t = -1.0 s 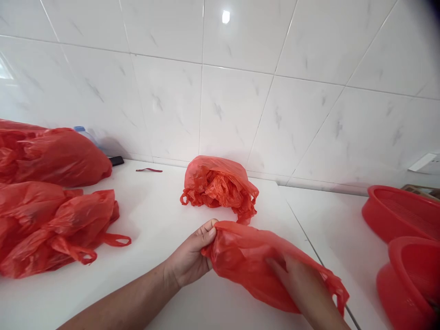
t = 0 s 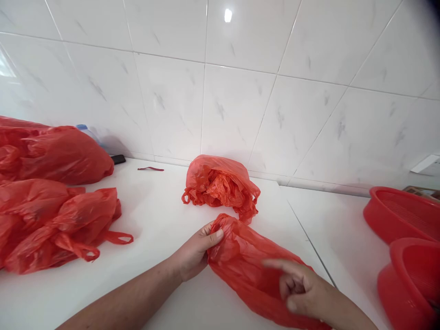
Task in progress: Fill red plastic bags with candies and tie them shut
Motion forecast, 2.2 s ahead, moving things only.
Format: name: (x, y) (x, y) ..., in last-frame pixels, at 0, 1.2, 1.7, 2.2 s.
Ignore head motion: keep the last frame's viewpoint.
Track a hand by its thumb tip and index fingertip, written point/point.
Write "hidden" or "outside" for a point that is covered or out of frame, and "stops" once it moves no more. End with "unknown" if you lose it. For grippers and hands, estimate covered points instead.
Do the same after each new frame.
red plastic bag: (258, 270) (258, 254) (259, 255) (260, 258)
left hand: (225, 231)/(233, 231) (237, 246)/(238, 230) (238, 247)/(241, 234) (236, 243)/(245, 234)

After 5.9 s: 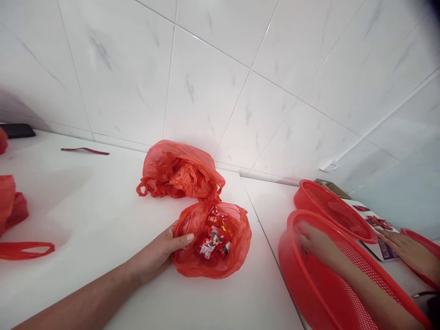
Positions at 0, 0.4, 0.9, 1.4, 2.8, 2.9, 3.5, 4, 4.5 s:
red plastic bag: (211, 241) (211, 241) (206, 241) (210, 238) (252, 302) (244, 293) (222, 257) stops
few small wrapped candies: hidden (260, 219) (192, 247) (192, 247) hidden hidden hidden hidden hidden
left hand: (196, 234)/(205, 218) (194, 234)/(205, 220) (191, 229)/(199, 218) (194, 219)/(199, 208) (245, 206)/(253, 181) (238, 218)/(250, 200) (220, 201)/(213, 209) (191, 255)/(189, 263) (213, 293)/(229, 246)

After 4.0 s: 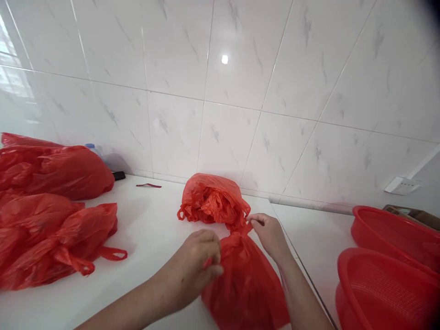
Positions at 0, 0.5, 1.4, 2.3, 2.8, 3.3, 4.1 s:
red plastic bag: (244, 284) (250, 282) (80, 230) (100, 208) stops
red plastic bag: hidden (241, 224) (241, 224) (222, 241) (251, 257) (250, 280) (255, 265)
left hand: (216, 271)/(214, 276) (240, 323)/(254, 273) (91, 216)/(96, 209) (215, 215)/(217, 201) (241, 260)/(241, 230) (248, 269)/(247, 262) (224, 227)/(221, 209)
right hand: (253, 223)/(247, 223) (257, 231)/(255, 231) (253, 233)/(253, 231) (243, 267)/(235, 260) (267, 271)/(267, 249) (247, 270)/(246, 258) (287, 266)/(284, 266)

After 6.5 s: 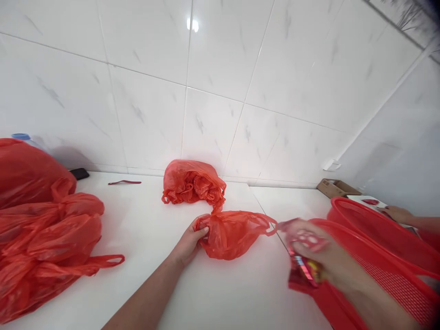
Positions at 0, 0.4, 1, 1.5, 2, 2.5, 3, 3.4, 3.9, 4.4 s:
red plastic bag: (232, 234) (223, 234) (235, 228) (241, 227) (240, 228) (242, 227) (259, 212) (267, 258) (260, 275) (249, 274)
handful of red and yellow candy packets: (304, 257) (241, 237) (230, 226) (230, 226) (230, 226) (230, 226) hidden hidden hidden hidden
left hand: (210, 227)/(212, 216) (208, 225)/(212, 220) (206, 220)/(214, 216) (209, 220)/(212, 214) (212, 222)/(214, 216) (214, 218)/(213, 209) (232, 176)/(231, 157) (233, 186)/(240, 181) (264, 234)/(272, 211) (241, 228)/(239, 234)
right hand: (278, 245)/(278, 241) (234, 220)/(233, 224) (338, 269)/(325, 253) unknown

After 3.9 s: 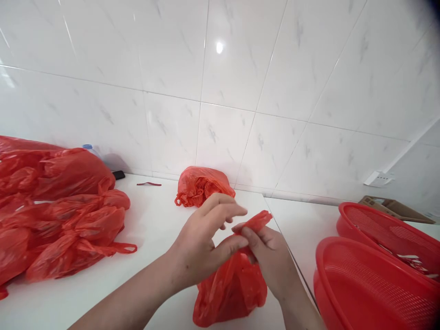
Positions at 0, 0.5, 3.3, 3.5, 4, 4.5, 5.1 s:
red plastic bag: (230, 284) (228, 283) (64, 209) (64, 209) hidden hidden hidden
red plastic bag: hidden hidden (216, 198) (214, 201) (219, 244) (229, 266) (230, 261)
left hand: (246, 244)/(254, 221) (233, 236)/(230, 242) (219, 205)/(217, 196) (213, 212)/(210, 200) (221, 256)/(220, 243) (226, 289)/(232, 281) (207, 238)/(206, 240)
right hand: (242, 229)/(238, 244) (253, 247)/(235, 251) unknown

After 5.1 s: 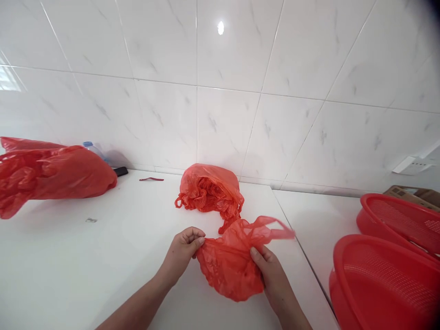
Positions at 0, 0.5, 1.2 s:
red plastic bag: (232, 262) (235, 251) (238, 255)
left hand: (207, 237)/(206, 239) (225, 278)/(227, 260) (207, 262)/(208, 237)
right hand: (250, 247)/(248, 256) (240, 251)/(240, 265) (273, 246)/(275, 245)

